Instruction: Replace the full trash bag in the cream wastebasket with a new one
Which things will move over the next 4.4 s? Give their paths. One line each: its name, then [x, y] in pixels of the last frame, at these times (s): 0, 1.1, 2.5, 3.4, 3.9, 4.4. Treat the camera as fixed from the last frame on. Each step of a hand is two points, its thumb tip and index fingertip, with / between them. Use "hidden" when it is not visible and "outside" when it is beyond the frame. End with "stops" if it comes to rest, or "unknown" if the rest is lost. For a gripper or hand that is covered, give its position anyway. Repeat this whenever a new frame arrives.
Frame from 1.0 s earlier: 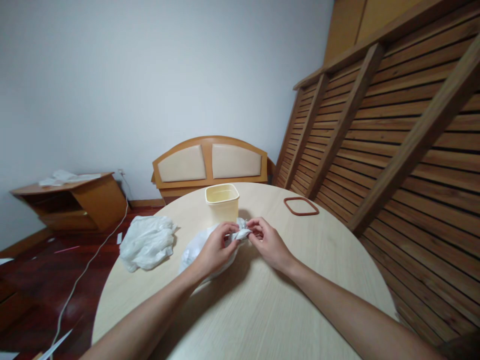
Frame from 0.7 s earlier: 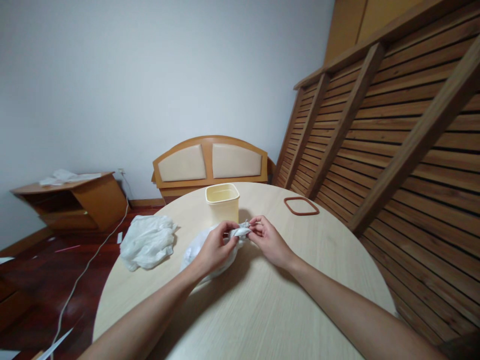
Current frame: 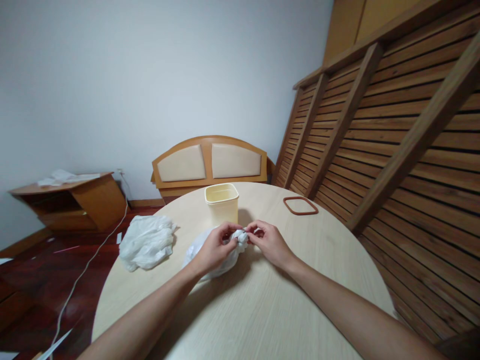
knotted full white trash bag: [216, 252] [217, 253] [238, 254] [240, 258] [255, 240] [269, 235]
left hand: [240, 239]/[243, 230] [238, 240]/[236, 241] [235, 274]/[237, 236] [238, 274]/[236, 224] [237, 261]/[236, 231] [239, 268]/[239, 238]
right hand: [245, 234]/[244, 233] [245, 232]/[244, 233] [246, 252]/[249, 222] [237, 270]/[230, 233] [253, 244]/[252, 221] [261, 237]/[257, 226]

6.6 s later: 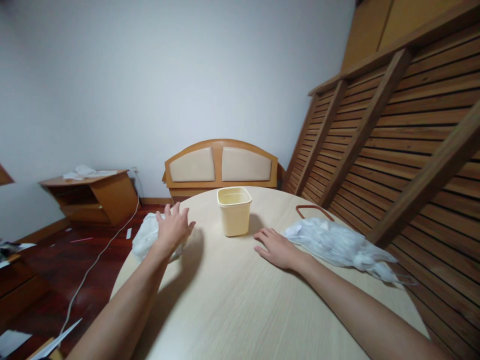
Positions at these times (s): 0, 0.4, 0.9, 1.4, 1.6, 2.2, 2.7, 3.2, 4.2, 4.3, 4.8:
empty white plastic bag: [154, 237] [161, 237] [196, 257] [217, 271] [216, 272] [236, 270] [240, 273] [238, 277] [247, 261] [250, 259] [249, 257]
left hand: [193, 221]/[188, 211] [190, 226]/[179, 224] [221, 246]/[211, 246] [237, 247]/[234, 241] [234, 248]/[232, 241] [241, 254]/[235, 244] [234, 268]/[241, 260] [237, 239]/[238, 240] [222, 217]/[222, 215] [218, 215]/[219, 213] [200, 204]/[200, 203]
right hand: [256, 248]/[254, 240] [258, 246]/[253, 241] [259, 248]/[254, 242] [257, 251]/[255, 250] [247, 273]/[240, 267] [254, 275]/[251, 271] [260, 255]/[256, 252] [264, 238]/[262, 239] [274, 229]/[272, 221] [278, 223]/[280, 215] [280, 222]/[286, 210]

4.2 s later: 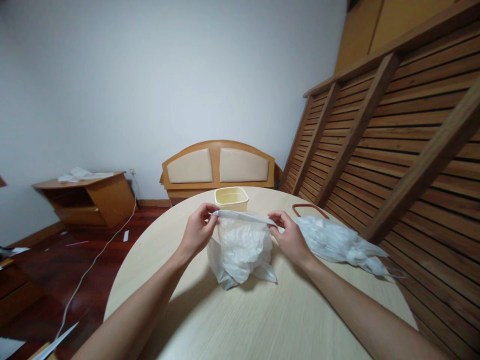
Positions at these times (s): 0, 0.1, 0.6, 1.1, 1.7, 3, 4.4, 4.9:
empty white plastic bag: [241, 249] [244, 246] [241, 244] [245, 259] [243, 268] [251, 263] [244, 264] [252, 267]
left hand: [219, 213]/[219, 212] [215, 211]/[216, 210] [198, 202]/[198, 201] [211, 216]/[221, 240] [226, 243]/[225, 237] [240, 243]/[237, 232] [229, 223]/[227, 221] [246, 241]/[238, 217]
right hand: [269, 224]/[268, 217] [273, 218]/[275, 211] [275, 217]/[280, 206] [277, 214]/[269, 222] [268, 242]/[265, 236] [277, 216]/[276, 205] [263, 234]/[263, 225] [276, 222]/[272, 220]

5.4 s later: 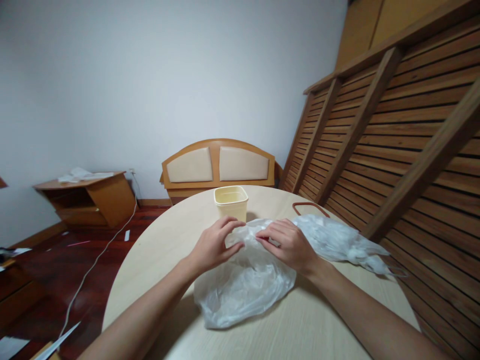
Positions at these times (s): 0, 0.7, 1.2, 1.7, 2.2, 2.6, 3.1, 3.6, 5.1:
empty white plastic bag: [245, 275] [238, 274] [235, 266] [247, 259] [252, 264] [247, 252] [248, 248] [229, 168] [223, 182]
left hand: [242, 242]/[245, 226] [225, 234]/[234, 234] [218, 230]/[225, 232] [232, 238]/[226, 220] [229, 269]/[238, 240] [223, 238]/[231, 228] [225, 234]/[236, 219] [207, 164]/[217, 159] [214, 175]/[226, 172]
right hand: [258, 238]/[257, 240] [273, 232]/[263, 215] [271, 242]/[259, 234] [273, 252]/[261, 240] [283, 253]/[260, 242] [270, 250]/[264, 246] [263, 239]/[254, 239] [241, 173]/[242, 168] [230, 196]/[231, 199]

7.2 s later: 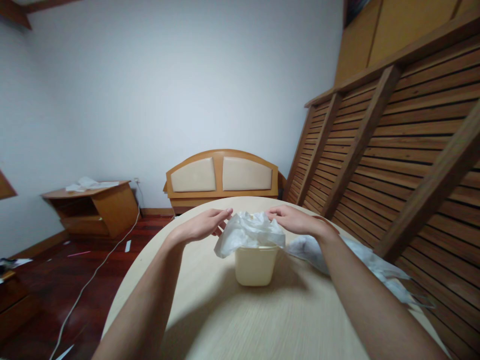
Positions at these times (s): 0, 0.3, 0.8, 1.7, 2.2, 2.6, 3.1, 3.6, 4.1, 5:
empty white plastic bag: [250, 232] [250, 239] [249, 240] [245, 235] [244, 231] [248, 227] [251, 233] [249, 236] [248, 238] [259, 241]
left hand: [237, 211]/[235, 226] [239, 227]/[235, 226] [240, 226]/[232, 230] [240, 213]/[241, 213] [228, 206]/[224, 207] [225, 213]/[221, 211] [227, 221]/[225, 217] [233, 212]/[233, 213] [245, 224]/[245, 215] [236, 217]/[235, 216]

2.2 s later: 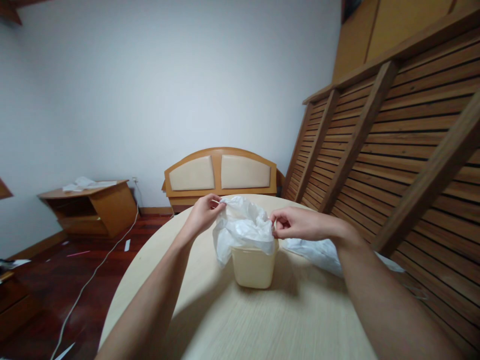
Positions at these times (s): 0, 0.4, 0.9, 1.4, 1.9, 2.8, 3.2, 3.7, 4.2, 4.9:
empty white plastic bag: [244, 228] [248, 224] [250, 230] [249, 233] [248, 235] [258, 238] [262, 244] [261, 249] [264, 250] [264, 253]
left hand: [228, 204]/[224, 205] [225, 211]/[221, 209] [227, 219]/[225, 215] [233, 210]/[233, 211] [245, 221]/[245, 213] [235, 215]/[234, 214] [237, 212]/[232, 216] [230, 225]/[230, 222] [241, 216]/[237, 216] [237, 220]/[239, 215]
right hand: [270, 238]/[272, 237] [278, 213]/[286, 222] [293, 226]/[288, 226] [267, 235]/[272, 232] [279, 242]/[266, 244] [293, 221]/[290, 223] [267, 211]/[269, 213] [268, 223]/[268, 215] [268, 222]/[267, 218] [266, 213]/[272, 218]

